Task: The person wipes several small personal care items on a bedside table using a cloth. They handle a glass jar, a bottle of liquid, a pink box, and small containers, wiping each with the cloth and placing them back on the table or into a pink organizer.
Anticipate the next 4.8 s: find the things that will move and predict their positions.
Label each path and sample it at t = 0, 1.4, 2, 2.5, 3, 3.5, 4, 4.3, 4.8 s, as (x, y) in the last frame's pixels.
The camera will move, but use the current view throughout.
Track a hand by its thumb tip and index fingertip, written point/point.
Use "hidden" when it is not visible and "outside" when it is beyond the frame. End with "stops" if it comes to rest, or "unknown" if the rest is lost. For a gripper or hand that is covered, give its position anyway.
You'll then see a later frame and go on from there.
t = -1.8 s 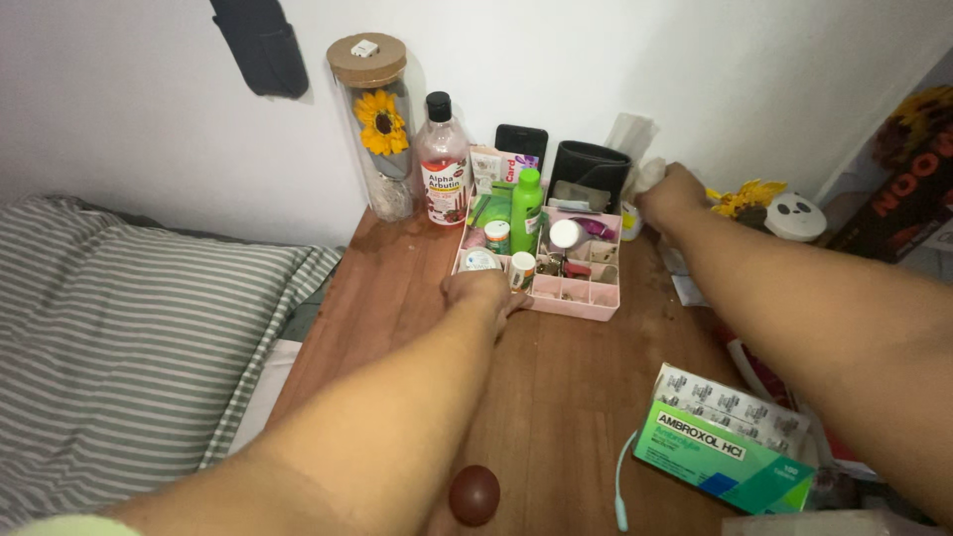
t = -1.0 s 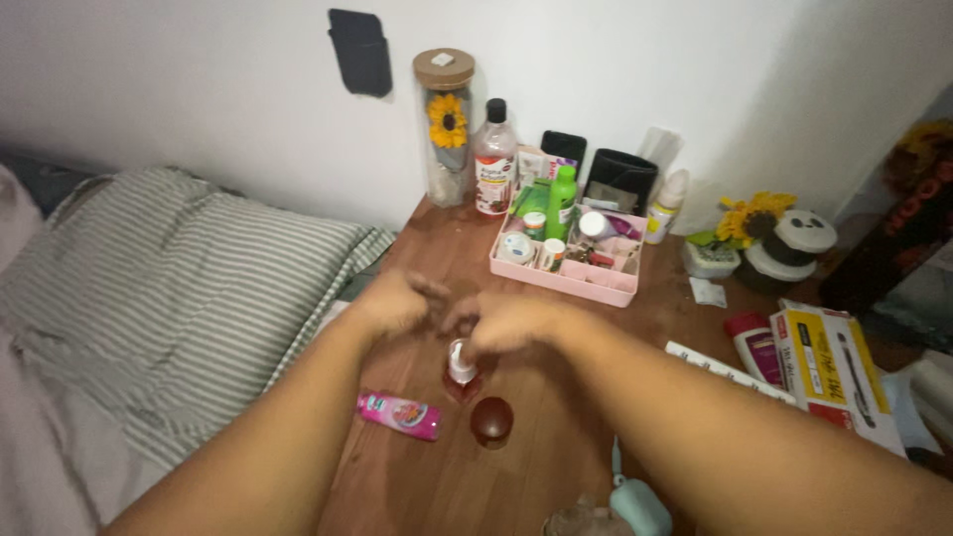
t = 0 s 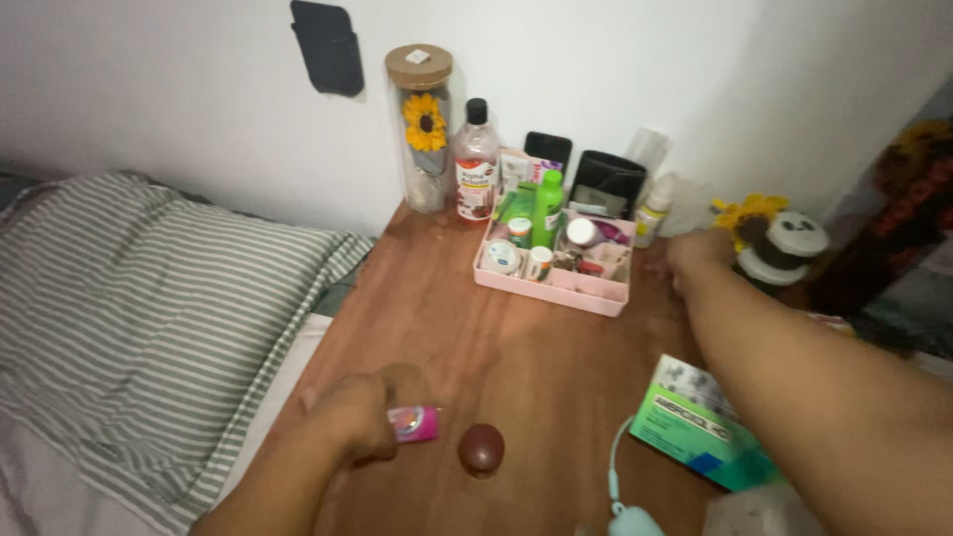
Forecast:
small red spray bottle with white top: (658, 261) (671, 222) stops
bright pink bottle: (405, 424) (620, 210) (676, 227) (675, 204) (468, 190) (456, 180) (450, 180) stops
small jar with dark red lid: (481, 450) (481, 450) (481, 450) (483, 438) (486, 426) (456, 385) (423, 358) (425, 327) (603, 290)
left hand: (382, 448)/(380, 413) (615, 217)/(616, 182) (585, 295)/(592, 287) (516, 436)/(526, 389) (464, 456)/(465, 401) (440, 414)/(433, 365) (417, 382)/(404, 348) (435, 342)/(411, 316) (609, 318)/(592, 275)
right hand: (662, 239)/(668, 245) (622, 246)/(613, 223) (636, 256)/(663, 255) (643, 223)/(664, 219) (446, 223)/(467, 210) (436, 212)/(457, 215) (438, 205)/(463, 205) (462, 227)/(458, 229) (594, 293)/(601, 280)

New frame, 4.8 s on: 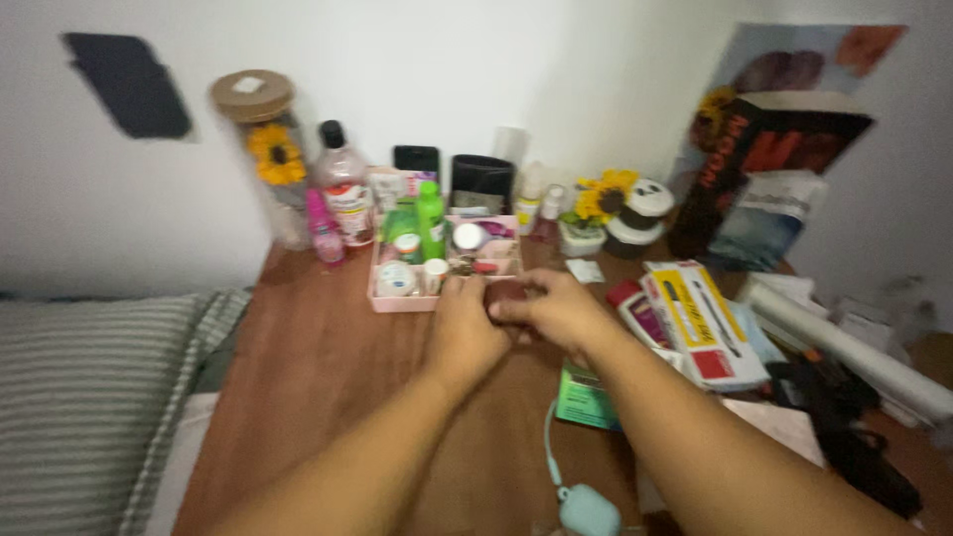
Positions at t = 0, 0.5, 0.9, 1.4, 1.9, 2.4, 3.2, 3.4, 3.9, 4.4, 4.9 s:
small white bottle with yellow label: (529, 201) (529, 201) (529, 201) (529, 201) (529, 201) (521, 201) (505, 201) (498, 230) (497, 353) (512, 387) (501, 365)
small red spray bottle with white top: (549, 214) (547, 207) (542, 220) (535, 237) (534, 252) stops
small jar with dark red lid: (505, 301) (588, 260) (585, 270) (560, 246) (552, 244) (542, 234) (542, 221) stops
light blue earbud case with strap: (588, 511) (588, 511) (588, 511) (588, 511) (588, 511) (588, 511) (588, 511) (588, 511) (588, 511) (588, 511) (572, 437)
left hand: (517, 327)/(492, 288) (544, 207)/(554, 174) (552, 204)/(559, 195) (536, 247)/(529, 229) (536, 199)/(525, 185) (534, 166)/(538, 168) (508, 171)/(496, 152) (504, 201)/(490, 182) (506, 341)/(496, 311) (531, 382)/(518, 336) outside/(591, 509)
right hand: (498, 306)/(501, 290) (592, 239)/(597, 235) (588, 251)/(591, 247) (561, 236)/(571, 230) (550, 228)/(550, 222) (555, 227)/(547, 222) (554, 225)/(547, 217) (555, 230)/(548, 225) (601, 250)/(587, 244) (694, 391)/(678, 385) (687, 400)/(675, 401)

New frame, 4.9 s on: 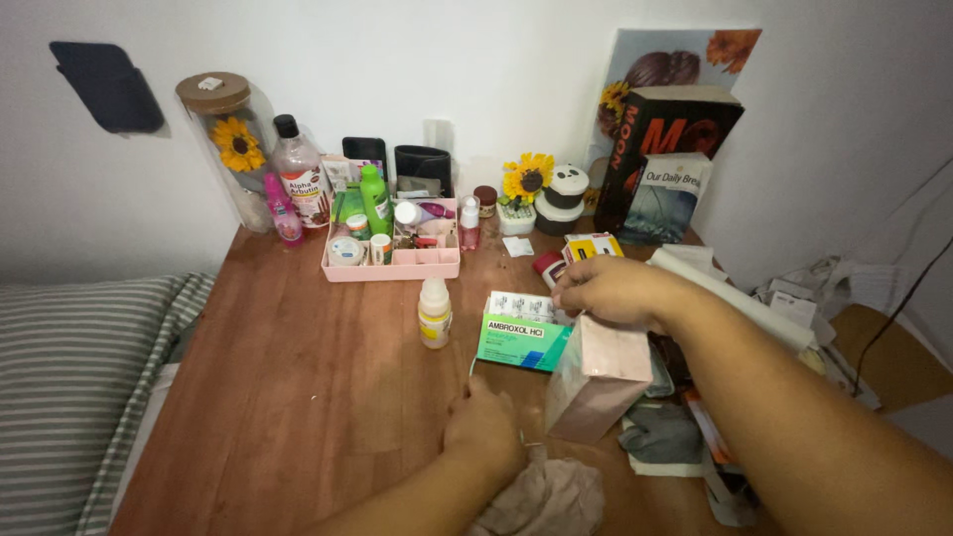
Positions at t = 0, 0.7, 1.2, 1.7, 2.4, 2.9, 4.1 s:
light blue earbud case with strap: (492, 370) (465, 259) (433, 391) (404, 420) stops
tall pink box: (599, 380) (599, 380) (594, 381) (552, 326) (337, 187) (354, 224) (354, 244)
left hand: (522, 435)/(499, 406) (461, 216)/(473, 215) (437, 363)/(442, 372) (495, 345)/(464, 268) (332, 140)/(296, 127) (362, 179)/(325, 160) (368, 226)/(322, 190)
right hand: (560, 304)/(556, 309) (513, 229)/(492, 253) (598, 397)/(577, 325) (563, 309)/(528, 251) (479, 190)/(473, 185) (465, 192)/(462, 180) (451, 171)/(466, 188)

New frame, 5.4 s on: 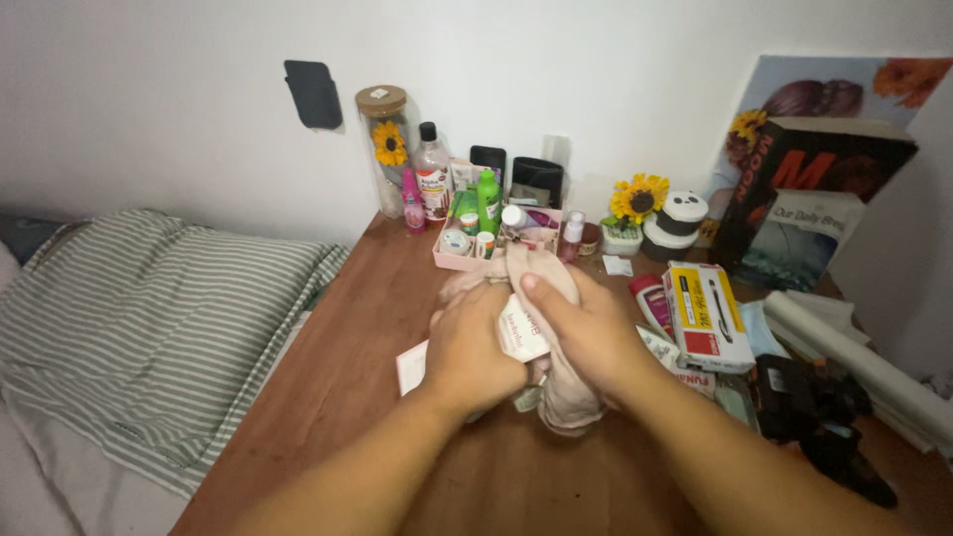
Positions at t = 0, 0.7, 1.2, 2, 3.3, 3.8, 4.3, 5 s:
tall pink box: (469, 345) (464, 329) (415, 312) (454, 283) (475, 300) (457, 289) (471, 278) (424, 252)
beige cloth: (554, 339) (563, 347) (504, 324) (513, 309) (534, 315) (519, 314) (516, 307) (490, 352)
left hand: (543, 360)/(523, 299) (531, 349)/(515, 299) (486, 296)/(469, 270) (452, 183)/(480, 203) (440, 254)/(462, 270) (420, 245)/(454, 258) (430, 242)/(488, 271) (398, 232)/(454, 244)
right hand: (538, 279)/(526, 279) (542, 255)/(529, 254) (489, 249)/(477, 244) (482, 250)/(466, 236) (467, 218)/(486, 210) (463, 222)/(476, 204) (500, 215)/(477, 224) (455, 287)/(454, 273)

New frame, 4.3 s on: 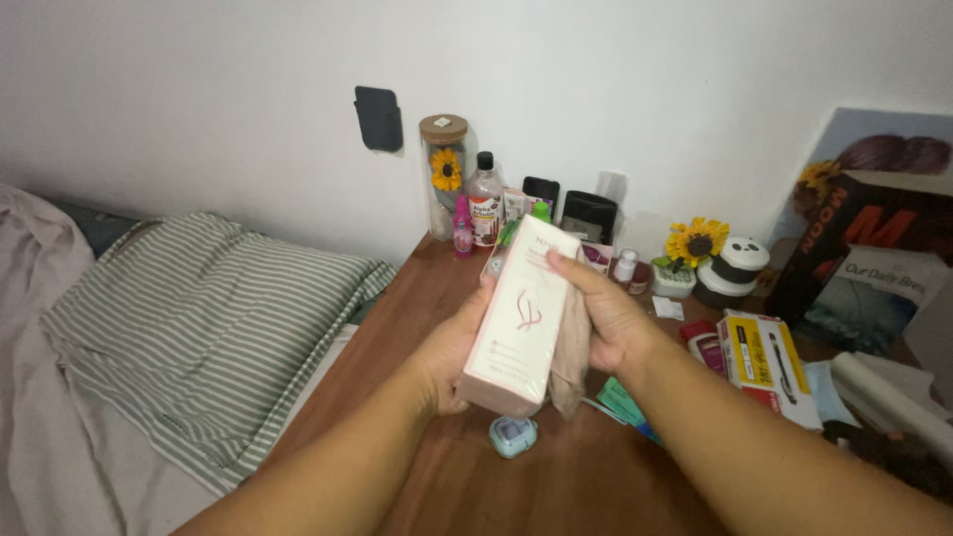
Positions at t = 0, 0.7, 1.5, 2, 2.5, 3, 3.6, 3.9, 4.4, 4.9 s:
tall pink box: (523, 316) (476, 285) (528, 328) (569, 330) (514, 291) (557, 328) (570, 340) (529, 306) (560, 349) (529, 346)
beige cloth: (570, 351) (539, 396) (588, 383) (613, 360) (571, 382) (597, 362) (617, 351) (560, 403) (611, 321) (581, 393)
left hand: (487, 278)/(541, 310) (454, 264)/(506, 279) (501, 304)/(546, 321) (532, 293)/(575, 313) (503, 262)/(550, 280) (540, 295)/(581, 319) (545, 314)/(577, 332) (509, 287)/(546, 300) (529, 314)/(570, 339) (516, 300)/(554, 312)
right hand: (557, 256)/(531, 262) (508, 325)/(506, 309) (554, 319)/(555, 309) (585, 282)/(565, 272) (570, 313)/(548, 310) (592, 292)/(593, 288) (604, 277)/(614, 270) (552, 358)/(560, 341) (586, 259)/(591, 255) (551, 335)/(537, 321)

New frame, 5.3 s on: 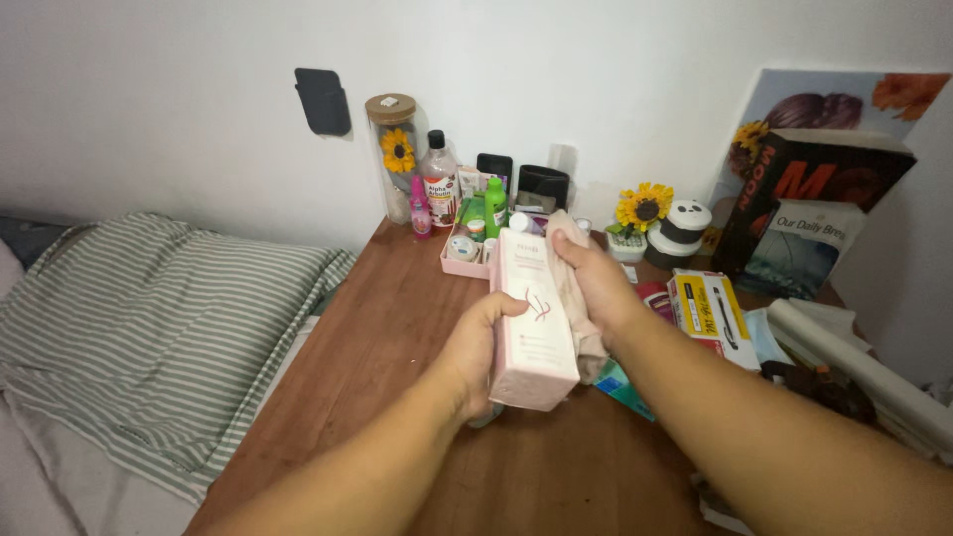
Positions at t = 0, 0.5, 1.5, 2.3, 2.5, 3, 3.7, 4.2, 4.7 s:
tall pink box: (532, 319) (462, 272) (500, 196) (614, 164) (622, 128) (594, 170) (587, 180) stops
beige cloth: (578, 305) (537, 364) (583, 450) (594, 425) stops
left hand: (515, 305)/(548, 311) (455, 253)/(486, 239) (522, 219)/(509, 187) (575, 214)/(573, 174) (566, 220)/(559, 198) (577, 224)/(574, 213) (576, 225)/(570, 211) (573, 220)/(565, 207) (585, 243)/(577, 242)
right hand: (550, 235)/(528, 242) (533, 304)/(517, 291) (571, 434)/(578, 407) (633, 139)/(639, 105) (643, 115)/(662, 82) (603, 171)/(608, 136) (594, 185)/(588, 141) (612, 158)/(621, 129) (603, 257)/(596, 251)

